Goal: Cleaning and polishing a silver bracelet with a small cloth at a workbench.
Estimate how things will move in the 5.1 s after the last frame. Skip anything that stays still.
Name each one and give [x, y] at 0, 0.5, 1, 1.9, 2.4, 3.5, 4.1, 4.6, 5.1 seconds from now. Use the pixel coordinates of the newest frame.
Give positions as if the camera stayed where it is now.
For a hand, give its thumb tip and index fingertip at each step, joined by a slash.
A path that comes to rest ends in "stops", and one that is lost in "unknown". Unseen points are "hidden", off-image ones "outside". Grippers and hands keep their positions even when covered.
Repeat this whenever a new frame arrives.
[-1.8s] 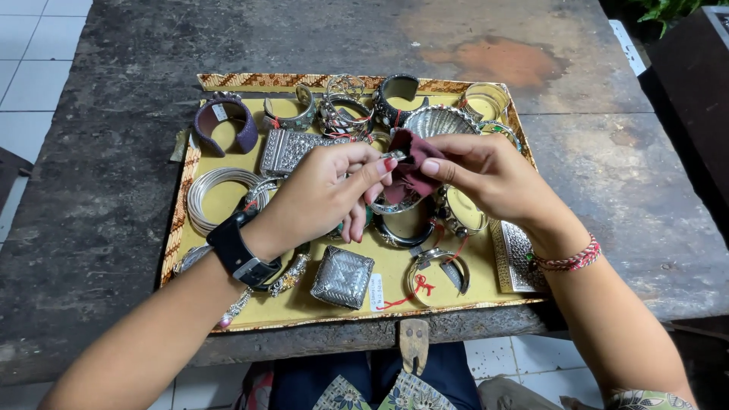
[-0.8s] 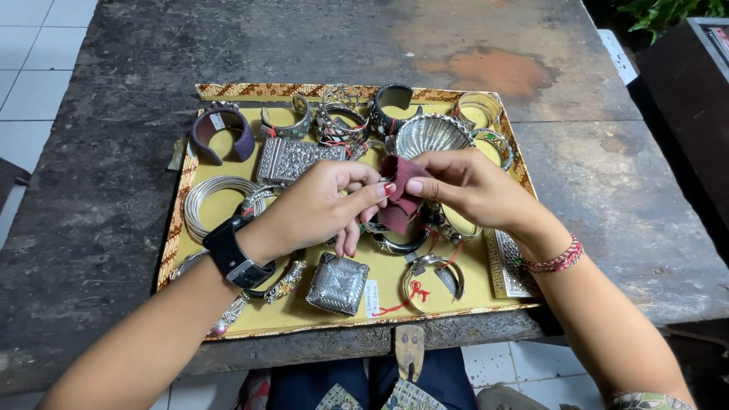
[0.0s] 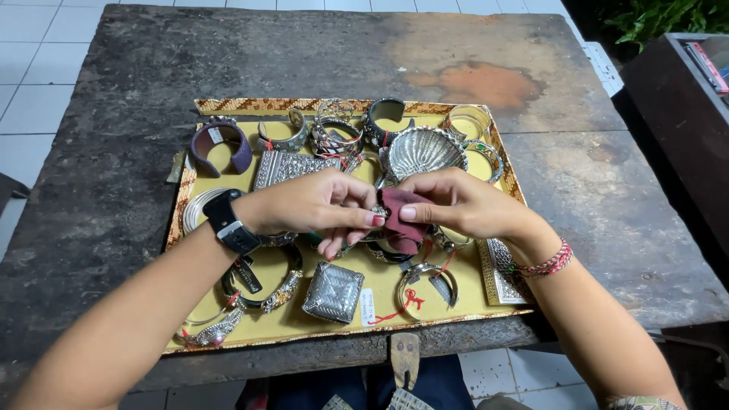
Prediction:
silver bracelet with turquoise stones: [379, 223] [382, 209] [381, 208] [387, 207] [384, 204] [386, 207] [398, 189] [384, 176] [391, 205]
small maroon polishing cloth: [404, 219] [408, 203] [406, 200] [409, 206] [407, 211] [406, 211] [434, 143] [446, 152] [418, 171]
left hand: [379, 219]/[371, 235] [384, 195]/[385, 212] [382, 194]/[385, 215] [387, 199]/[386, 221] [383, 197]/[384, 224] [384, 201]/[391, 221] [378, 187]/[387, 198] [360, 160]/[364, 181] [380, 183]/[377, 206]
right hand: [399, 216]/[395, 222] [401, 201]/[399, 208] [399, 200]/[401, 211] [399, 202]/[400, 199] [394, 211]/[400, 209] [392, 205]/[403, 205] [457, 119]/[444, 138] [463, 141]/[461, 140] [421, 168]/[418, 164]

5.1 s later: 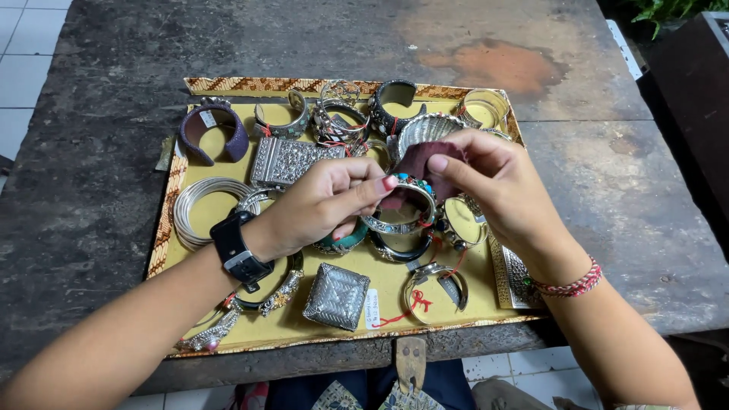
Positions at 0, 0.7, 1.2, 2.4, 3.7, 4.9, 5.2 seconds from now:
silver bracelet with turquoise stones: [400, 205] [387, 194] [396, 201] [401, 203] [396, 202] [396, 203] [402, 200]
small maroon polishing cloth: [429, 165] [420, 193] [421, 186] [413, 171] [407, 172] [410, 187] [415, 200]
left hand: [389, 181]/[385, 205] [377, 159]/[375, 192] [384, 191]/[393, 218] [392, 183]/[391, 214] [393, 191]/[395, 214] [393, 212]/[408, 206] [393, 217]/[409, 213]
right hand: [433, 162]/[430, 157] [417, 183]/[413, 156] [414, 189]/[418, 171] [416, 182]/[403, 174] [413, 193]/[410, 166] [402, 202]/[401, 191] [410, 201]/[413, 206]

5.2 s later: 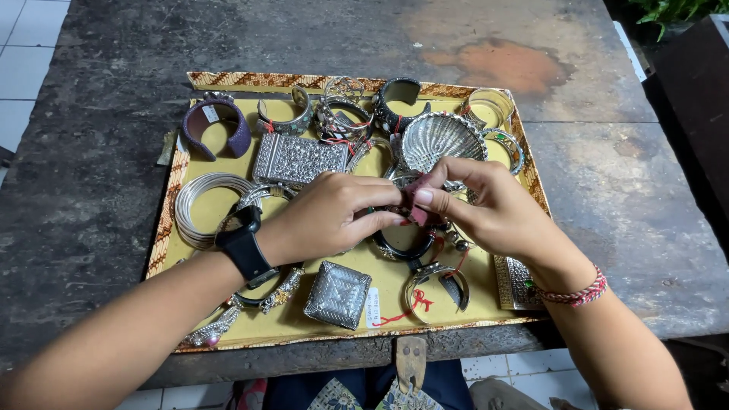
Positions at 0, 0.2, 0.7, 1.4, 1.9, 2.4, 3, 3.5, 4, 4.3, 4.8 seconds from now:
silver bracelet with turquoise stones: [406, 198] [407, 203] [405, 207] [411, 215] [404, 214] [421, 207] [425, 198] [414, 188] [401, 204] [419, 202] [401, 200]
small maroon polishing cloth: [419, 198] [425, 203] [422, 210] [436, 215] [420, 213] [452, 196] [421, 168] [447, 150] [411, 183] [424, 183] [410, 188]
left hand: [396, 215]/[412, 212] [397, 217]/[413, 214] [399, 222]/[417, 213] [399, 218]/[411, 223] [398, 225]/[416, 218] [398, 206]/[417, 215] [405, 204]/[413, 214] [396, 187]/[407, 201] [393, 182]/[399, 209] [403, 201]/[421, 195] [401, 195]/[411, 198]
right hand: [414, 199]/[417, 204] [416, 197]/[416, 211] [413, 219]/[417, 219] [435, 227]/[435, 222] [411, 225]/[418, 223] [456, 206]/[453, 216] [435, 168]/[432, 173] [474, 137]/[446, 136] [417, 184]/[417, 168] [430, 184]/[428, 182] [415, 195]/[410, 167]

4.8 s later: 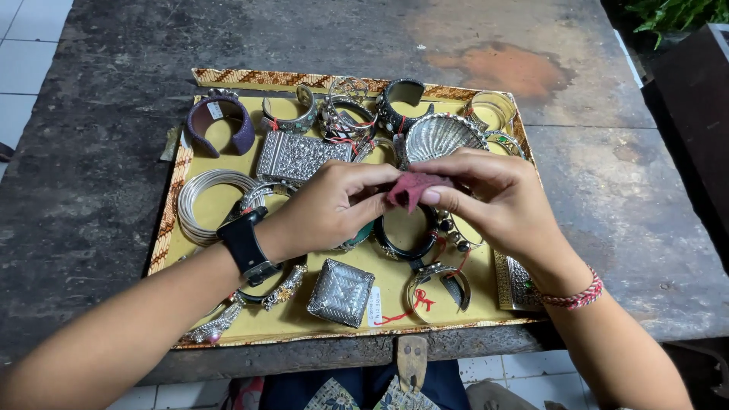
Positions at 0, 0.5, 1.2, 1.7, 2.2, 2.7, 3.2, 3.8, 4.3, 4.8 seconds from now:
silver bracelet with turquoise stones: [406, 199] [410, 200] [428, 192] [421, 194] [416, 189] [408, 197] [401, 188] [399, 184] [403, 199] [399, 189]
small maroon polishing cloth: [415, 188] [419, 197] [459, 155] [455, 144] [446, 147] [433, 159] [429, 158] [428, 163] [434, 187] [440, 170]
left hand: [406, 194]/[415, 197] [410, 206]/[418, 206] [399, 197]/[410, 193] [402, 193]/[403, 206] [397, 179]/[403, 199] [405, 193]/[398, 201] [384, 169]/[408, 169] [389, 168]/[406, 165] [402, 187]/[415, 192] [392, 173]/[399, 178]
right hand: [420, 195]/[416, 167] [430, 198]/[427, 205] [481, 140]/[458, 145] [449, 169]/[441, 157] [450, 160]/[443, 161] [424, 186]/[445, 190] [464, 158]/[449, 187] [433, 185]/[441, 162] [427, 196]/[439, 178] [467, 147]/[464, 183]

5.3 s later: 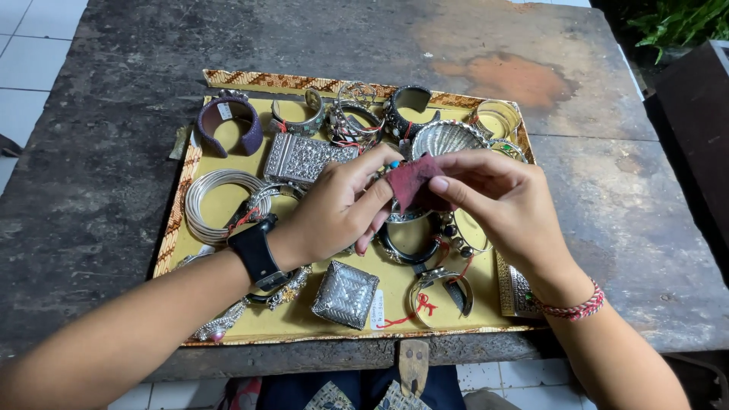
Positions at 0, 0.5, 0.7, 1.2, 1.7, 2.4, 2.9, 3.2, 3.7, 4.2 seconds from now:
silver bracelet with turquoise stones: [402, 194] [405, 193] [404, 184] [404, 193] [399, 186] [396, 185] [400, 186] [398, 180] [400, 177] [401, 192]
small maroon polishing cloth: [416, 183] [416, 183] [418, 179] [415, 183] [423, 166] [423, 176] [421, 173] [426, 175] [426, 172] [425, 178]
left hand: [393, 180]/[408, 182] [395, 179]/[410, 182] [392, 171]/[403, 173] [392, 178]/[408, 179] [394, 160]/[400, 176] [393, 159]/[401, 175] [391, 161]/[402, 175] [388, 155]/[396, 166] [387, 153]/[396, 166] [398, 173]/[417, 172]
right hand: [435, 186]/[430, 166] [438, 184]/[432, 165] [440, 183]/[433, 163] [435, 187]/[429, 166] [434, 191]/[430, 174] [434, 193]/[429, 180] [439, 189]/[430, 173] [439, 187]/[431, 185] [442, 186]/[432, 175] [441, 188]/[432, 184]

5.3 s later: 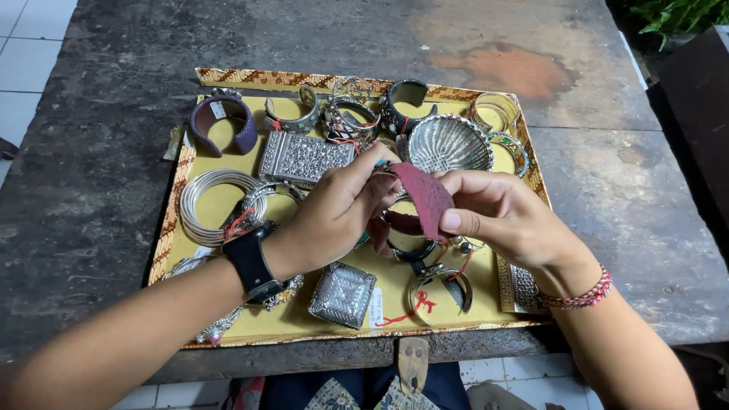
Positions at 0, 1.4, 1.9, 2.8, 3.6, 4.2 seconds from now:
silver bracelet with turquoise stones: [393, 189] [396, 205] [396, 197] [406, 203] [406, 199] [413, 192]
small maroon polishing cloth: [424, 200] [416, 210] [420, 192] [418, 177] [419, 181] [429, 180]
left hand: [395, 177]/[403, 185] [391, 191]/[405, 189] [371, 183]/[406, 172] [395, 188]/[405, 191] [394, 187]/[412, 189] [401, 200]/[414, 189]
right hand: [442, 223]/[430, 219] [435, 230]/[418, 213] [435, 209]/[427, 212] [425, 186]/[421, 169] [426, 199]/[425, 180] [442, 182]/[436, 193]

